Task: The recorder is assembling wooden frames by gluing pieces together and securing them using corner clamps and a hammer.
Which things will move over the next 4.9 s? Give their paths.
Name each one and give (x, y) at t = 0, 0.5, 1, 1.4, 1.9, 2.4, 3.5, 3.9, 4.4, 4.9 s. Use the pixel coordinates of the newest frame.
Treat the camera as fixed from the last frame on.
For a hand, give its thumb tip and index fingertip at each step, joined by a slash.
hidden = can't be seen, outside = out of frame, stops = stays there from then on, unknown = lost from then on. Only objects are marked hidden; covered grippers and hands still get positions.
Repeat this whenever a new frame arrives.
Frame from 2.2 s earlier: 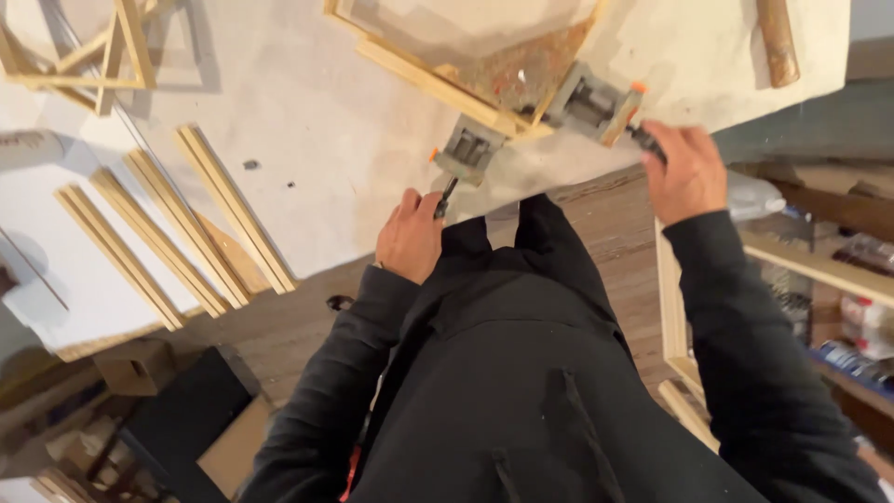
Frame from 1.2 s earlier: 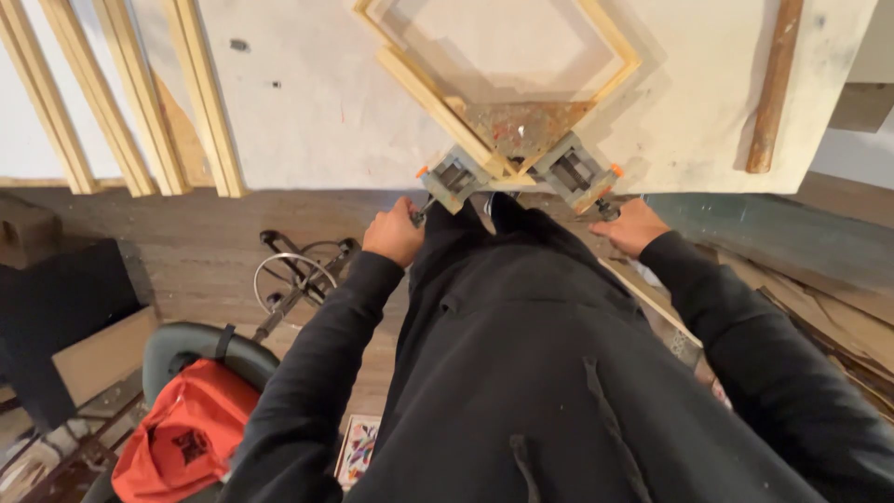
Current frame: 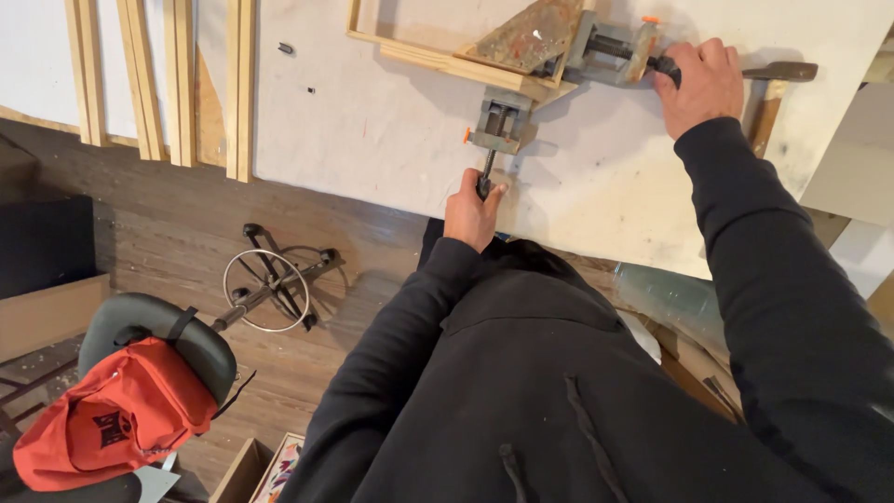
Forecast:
small metal V-nail: (310, 89) (310, 89) (310, 89) (310, 89) (379, 123) (464, 164) (603, 194) (606, 192) hidden hidden
left hand: (504, 184)/(484, 183) (499, 202)/(472, 177) (309, 128)/(300, 123) (288, 93)/(295, 91) (305, 104)/(310, 100) (454, 160)/(451, 158) (607, 194)/(610, 186) (609, 190)/(613, 181) (562, 109)/(568, 105) (559, 143)/(555, 140)
right hand: (663, 82)/(675, 70) (663, 85)/(678, 58) (559, 184)/(581, 174) (507, 178)/(524, 176) (449, 182)/(456, 178) (462, 175)/(469, 153) (617, 187)/(599, 196) (609, 191)/(601, 196) (625, 177)/(628, 171) (593, 119)/(600, 146)

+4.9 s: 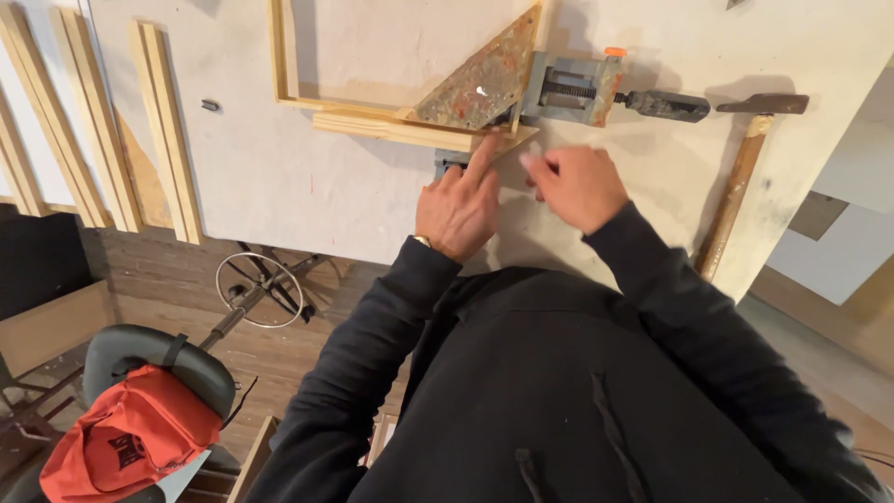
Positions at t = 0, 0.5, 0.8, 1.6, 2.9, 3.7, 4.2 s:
left hand: (487, 194)/(482, 192) (485, 195)/(479, 196) (482, 196)/(476, 195) (485, 198)/(481, 193) (470, 260)/(468, 258) (450, 259)/(447, 256) (406, 248)/(403, 244)
right hand: (525, 162)/(538, 186) (495, 138)/(521, 179) (502, 142)/(533, 179) (509, 130)/(535, 169) (544, 233)/(551, 259) (525, 182)/(541, 180) (532, 131)/(527, 126)

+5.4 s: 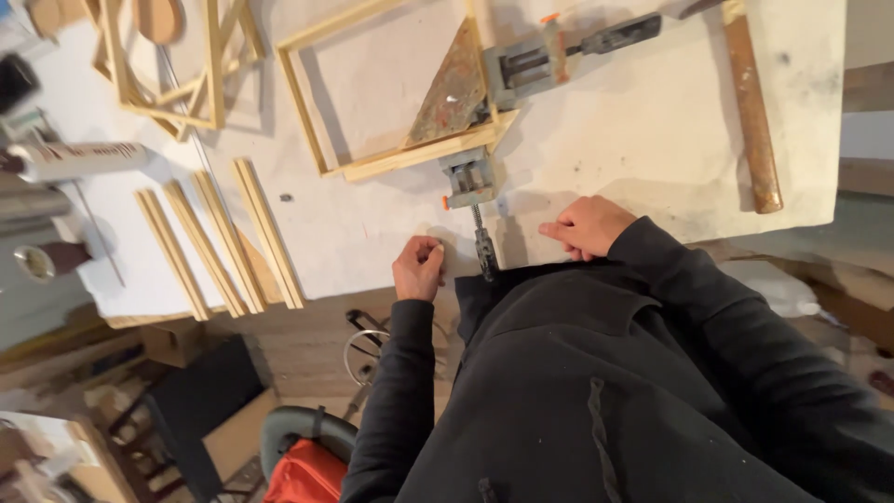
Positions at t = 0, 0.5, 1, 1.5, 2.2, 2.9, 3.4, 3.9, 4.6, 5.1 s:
wooden-handled hammer: (749, 98) (749, 98) (749, 98) (749, 98) (749, 98) (749, 98) (741, 95) (792, 99) (594, 165) (559, 175)
left hand: (437, 246)/(438, 246) (433, 245)/(429, 246) (439, 242)/(435, 241) (487, 169)/(487, 167) (488, 141)/(491, 145) stops
right hand: (542, 226)/(570, 248) (541, 234)/(558, 245) (549, 237)/(564, 245) (561, 240)/(574, 244) (565, 238)/(575, 236) (575, 232)/(584, 230) (723, 132)/(757, 109) (751, 119)/(759, 118) (610, 219)/(620, 200) (582, 224)/(576, 173)

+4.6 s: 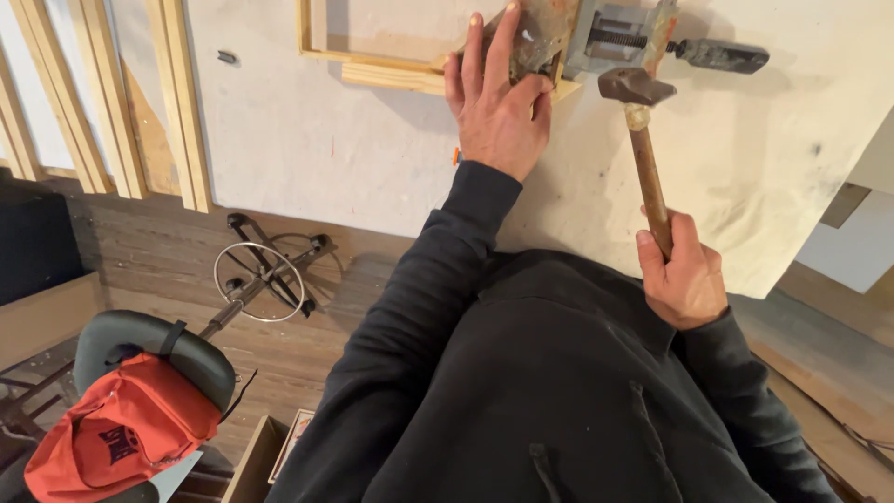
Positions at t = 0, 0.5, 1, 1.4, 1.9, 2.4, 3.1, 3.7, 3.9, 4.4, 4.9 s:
wooden-handled hammer: (647, 170) (613, 169) (616, 164) (615, 166) (611, 169) (614, 165) (638, 173) (618, 177) (628, 160) (621, 180) (603, 173)
left hand: (541, 93)/(542, 99) (541, 94)/(542, 97) (540, 93)/(540, 98) (539, 95)/(540, 99) (538, 95)/(539, 97) (539, 94)/(539, 98) (512, 64)/outside (518, 60)/(502, 7) (518, 58)/(502, 13) (521, 57)/(505, 11) (521, 60)/(508, 4)
right hand: (642, 233)/(656, 216) (616, 229)/(634, 174) (618, 224)/(642, 167) (618, 223)/(641, 167) (613, 224)/(633, 168) (619, 223)/(642, 169) (645, 245)/(666, 213) (636, 243)/(649, 196) (636, 232)/(653, 191) (636, 241)/(651, 201) (618, 235)/(629, 192)

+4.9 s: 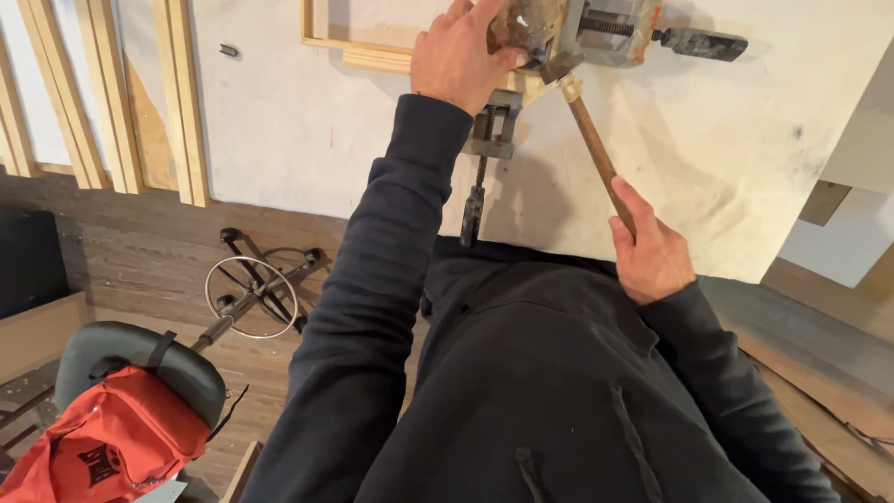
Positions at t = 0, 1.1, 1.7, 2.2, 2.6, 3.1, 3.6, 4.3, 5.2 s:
wooden-handled hammer: (599, 156) (803, 98) (766, 103) (766, 103) (766, 103) (766, 103) (776, 85) (830, 137) (591, 149)
right hand: (613, 223)/(623, 179) (754, 183)/(788, 144) (554, 116)/(549, 60) (551, 116)/(533, 74) (560, 122)/(545, 70) (553, 135)/(546, 85) (720, 170)/(768, 151) (772, 144)/(773, 138) (596, 191)/(609, 141)

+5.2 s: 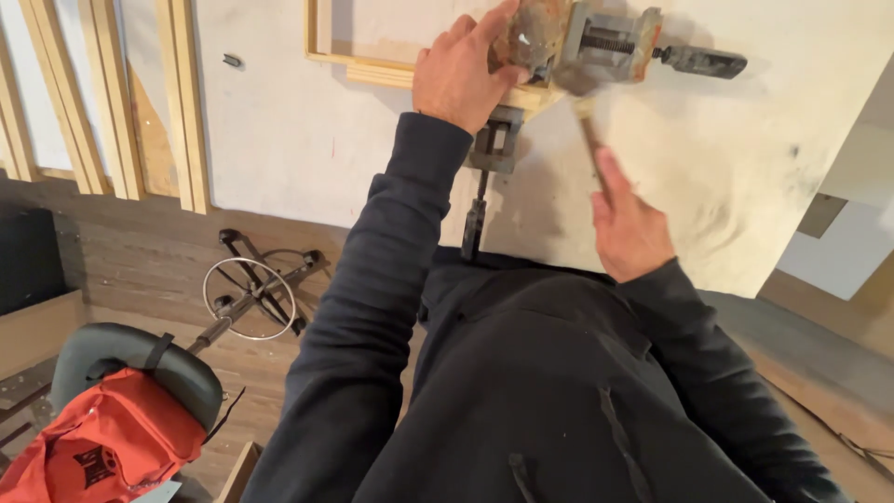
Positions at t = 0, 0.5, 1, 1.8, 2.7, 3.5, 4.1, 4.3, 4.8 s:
metal corner clamp: (534, 47) (534, 47) (534, 47) (529, 82) (489, 200) (472, 211) (473, 202) (473, 184) (469, 150)
rectangular wooden frame: (416, 25) (416, 25) (416, 25) (436, 24) (478, 96) (462, 118) (454, 110) (445, 98) (445, 61)
wooden-handled hammer: (598, 156) (741, 142) (751, 175) stops
left hand: (520, 71)/outside (517, 73)/(513, 1) (518, 73)/outside (444, 171)/(424, 142) (392, 260)/(366, 265) (349, 298)/(333, 273) (338, 252)/(341, 282) (332, 241)/(343, 280) (315, 239)/(331, 258)
right hand: (602, 197)/(616, 148) (712, 189)/(748, 147) (682, 146)/(699, 113) (685, 103)/(695, 81) (550, 288)/(559, 288) (581, 301)/(560, 316) (575, 299)/(565, 310) (562, 291)/(564, 282) (593, 254)/(585, 248)

